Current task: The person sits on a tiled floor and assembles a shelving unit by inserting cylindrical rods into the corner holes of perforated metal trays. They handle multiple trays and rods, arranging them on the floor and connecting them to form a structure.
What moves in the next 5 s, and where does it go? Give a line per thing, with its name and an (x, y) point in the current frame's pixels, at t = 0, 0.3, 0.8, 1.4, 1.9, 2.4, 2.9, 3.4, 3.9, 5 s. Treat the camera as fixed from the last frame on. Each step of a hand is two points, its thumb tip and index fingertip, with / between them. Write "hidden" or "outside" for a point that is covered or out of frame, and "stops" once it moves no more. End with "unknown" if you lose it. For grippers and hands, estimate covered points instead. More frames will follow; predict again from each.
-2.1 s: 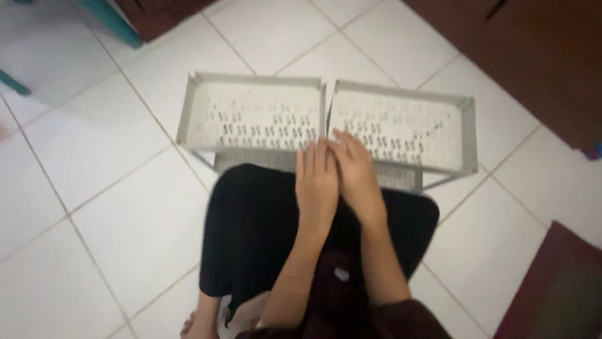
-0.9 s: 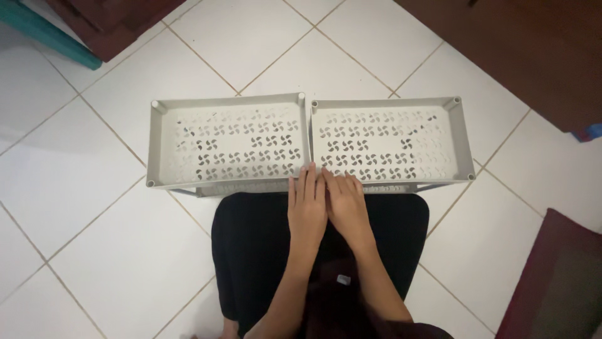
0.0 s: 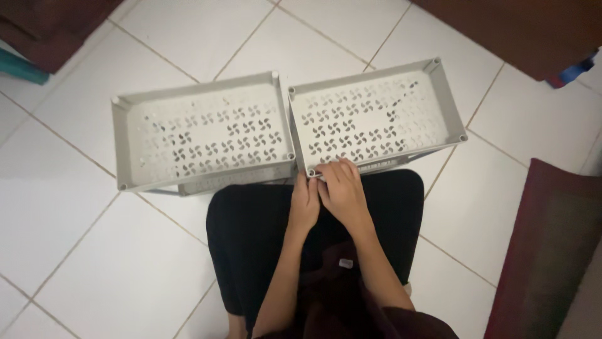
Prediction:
two-tier gray perforated rack: (202, 135) (202, 135) (202, 135) (202, 135) (202, 135) (178, 135) (149, 131) stops
plain gray perforated tray: (374, 118) (371, 117) (373, 122) (369, 117) (369, 109) (366, 100) (353, 84) (315, 90) (319, 93) (325, 87)
gray perforated tray with black scribbles: (381, 167) (377, 164) (379, 168) hidden hidden (355, 141) (319, 152) (281, 163) (280, 158) (289, 152)
left hand: (312, 178)/(311, 167) (305, 173)/(308, 160) (307, 160)/(315, 157) (302, 151)/(327, 145) (312, 162)/(316, 163) (266, 145)/(263, 128) (329, 161)/(327, 142) (339, 154)/(332, 163) (344, 159)/(330, 165) (325, 157)/(328, 147)
right hand: (319, 179)/(318, 168) (308, 180)/(311, 165) (305, 173)/(311, 167) (317, 182)/(325, 177) (328, 183)/(343, 163) (314, 165)/(331, 149) (313, 153)/(332, 133) (315, 156)/(318, 147) (307, 162)/(315, 148) (303, 154)/(322, 158)

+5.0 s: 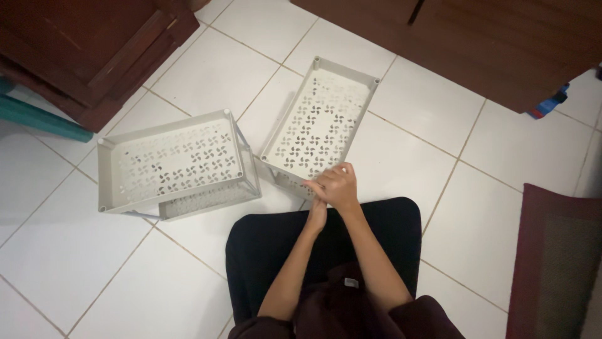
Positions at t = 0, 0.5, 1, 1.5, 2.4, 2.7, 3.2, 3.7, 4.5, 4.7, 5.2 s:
plain gray perforated tray: (320, 124) (328, 124) (329, 132) (320, 132) (303, 140) (301, 132) (310, 137) (313, 128) (304, 132) (295, 125) (300, 130)
gray perforated tray with black scribbles: (292, 183) (290, 177) (319, 184) (312, 177) (281, 174) (280, 170) (283, 171) (286, 163) (278, 170) (270, 162) (302, 198)
left hand: (327, 187)/(330, 178) (312, 178)/(328, 178) (286, 177)/(299, 174) (321, 181)/(309, 162) (320, 194)/(332, 188) (333, 194)/(326, 184) (335, 186)/(330, 176) (336, 187)/(324, 178) (309, 180)/(325, 182) (292, 182)/(292, 177) (370, 165)/(353, 168)
right hand: (303, 183)/(321, 186) (306, 175)/(320, 187) (324, 176)/(328, 159) (322, 173)/(324, 160) (321, 193)/(333, 192) (308, 187)/(322, 190) (309, 190)/(325, 198) (309, 181)/(324, 191) (328, 185)/(337, 172) (359, 169)/(378, 146) (370, 161)/(349, 160)

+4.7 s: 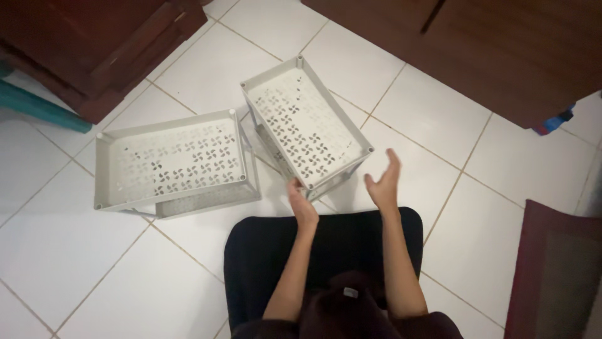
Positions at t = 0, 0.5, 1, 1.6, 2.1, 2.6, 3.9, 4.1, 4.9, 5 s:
plain gray perforated tray: (306, 124) (310, 129) (316, 122) (318, 116) (331, 124) (340, 123) (331, 131) (337, 135) stops
gray perforated tray with black scribbles: (278, 160) (309, 198) (302, 191) (320, 186) (313, 172) (306, 159) (327, 184) (333, 185) (347, 181) (352, 181)
left hand: (299, 182)/(299, 177) (378, 168)/(361, 170) (355, 172)/(348, 180) (300, 189)/(292, 179) (302, 184)/(313, 188) (304, 190)/(310, 199) (284, 171)/(272, 152) (283, 169)/(270, 150) (294, 176)/(298, 155) (309, 175)/(310, 158)
right hand: (366, 172)/(387, 149) (377, 165)/(357, 163) (345, 166)/(336, 167) (355, 186)/(372, 164) (296, 183)/(312, 187) (319, 172)/(326, 186) (355, 177)/(350, 160) (362, 173)/(368, 154) (375, 180)/(380, 166) (378, 180)/(382, 170)

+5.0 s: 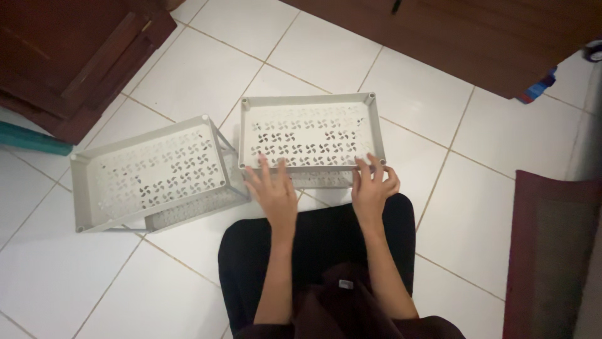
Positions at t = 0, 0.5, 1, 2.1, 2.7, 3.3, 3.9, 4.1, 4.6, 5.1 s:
plain gray perforated tray: (311, 132) (291, 135) (284, 133) (299, 128) (298, 159) (293, 133) (343, 133) (374, 141) (415, 131) (415, 124)
gray perforated tray with black scribbles: (318, 179) (272, 176) (274, 175) (276, 156) (289, 143) stops
pale blue rod: hidden hidden hidden (379, 150) (387, 194) (336, 207) (379, 171) (421, 181) (458, 164) (458, 170)
left hand: (286, 175)/(284, 157) (324, 179)/(328, 164) (352, 169)/(342, 180) (344, 171)/(332, 184) (289, 174)/(286, 186) (282, 158)/(284, 173) (342, 143)/(329, 165) (396, 151)/(370, 169) (448, 173)/(424, 178) (424, 178)/(418, 180)
right hand: (355, 172)/(358, 161) (345, 183)/(371, 168) (332, 175)/(341, 163) (327, 167)/(320, 168) (361, 155)/(356, 152) (304, 184)/(306, 184) (367, 174)/(371, 167) (410, 176)/(416, 171) (453, 185)/(457, 175) (457, 194)/(460, 187)

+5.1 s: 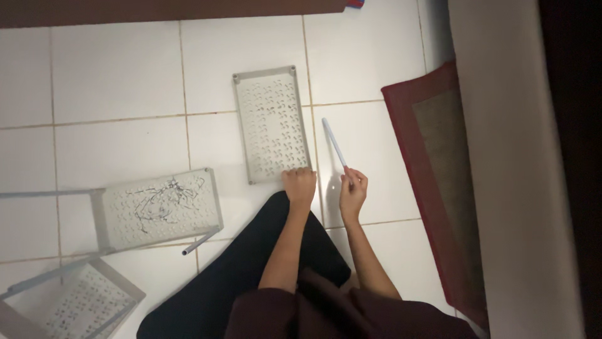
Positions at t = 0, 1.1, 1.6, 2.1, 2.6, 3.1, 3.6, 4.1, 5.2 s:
plain gray perforated tray: (273, 125) (268, 132) (268, 132) (268, 132) (268, 132) (268, 132) (268, 132) (268, 132) (201, 134)
gray perforated tray with black scribbles: (158, 210) (158, 210) (158, 210) (158, 210) (171, 226) (174, 229) (162, 230) stops
pale blue rod: (337, 151) (335, 154) (331, 151) (336, 156) (336, 156) (336, 156) (336, 156) (336, 156) (258, 145)
pale blue rod: (200, 241) (200, 241) (200, 241) (208, 230) (179, 239) (196, 190) (299, 165) (320, 149) (254, 146)
left hand: (312, 171)/(308, 176) (334, 179)/(327, 159) (314, 183)/(304, 164) (202, 246)/(181, 238) (210, 245)/(192, 240) (233, 254)/(222, 259) (286, 204)/(277, 196) (332, 193)/(330, 176) (244, 186)/(244, 168)
right hand: (345, 175)/(345, 167) (336, 184)/(343, 169) (324, 181)/(333, 168) (208, 236)/(209, 217) (183, 251)/(187, 245) (183, 218)/(201, 228) (292, 178)/(296, 164) (335, 174)/(339, 164) (254, 166)/(260, 152)

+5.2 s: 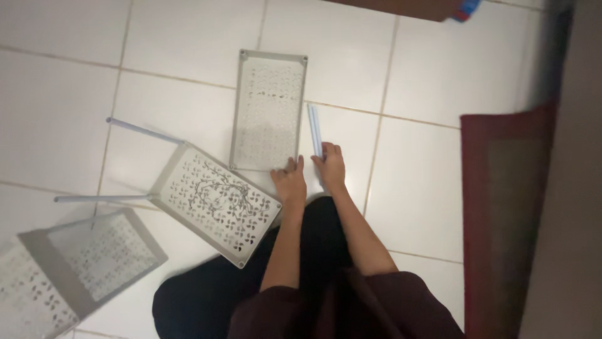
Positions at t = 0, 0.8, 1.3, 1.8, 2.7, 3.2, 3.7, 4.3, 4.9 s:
two-tier gray perforated rack: (66, 278) (66, 278) (66, 278) (66, 278) outside outside outside stops
plain gray perforated tray: (269, 111) (220, 113) (261, 119) stops
gray perforated tray with black scribbles: (216, 202) (216, 202) (216, 202) (200, 206) (198, 217) (168, 222) (178, 218) (201, 204) (171, 208)
pale blue rod: (318, 135) (280, 129) (318, 149) stops
pale blue rod: (313, 135) (272, 127) (312, 151) stops
pale blue rod: (103, 199) (103, 199) (103, 199) (82, 211) (90, 245) (79, 288) (96, 299) (59, 277) (231, 156)
left hand: (296, 172)/(299, 155) (265, 166)/(266, 154) (232, 198)/(221, 183) (182, 246)/(168, 235) (74, 306)/(41, 296) (82, 314)/(46, 320) (159, 263)/(141, 257) (176, 249)/(155, 240) (254, 185)/(239, 172)
right hand: (312, 156)/(322, 142) (281, 148)/(285, 132) (256, 178)/(256, 158) (220, 233)/(209, 226) (230, 239)/(221, 234) (184, 247)/(172, 228) (122, 279)/(134, 272) (96, 253)/(117, 262) (266, 160)/(270, 147)

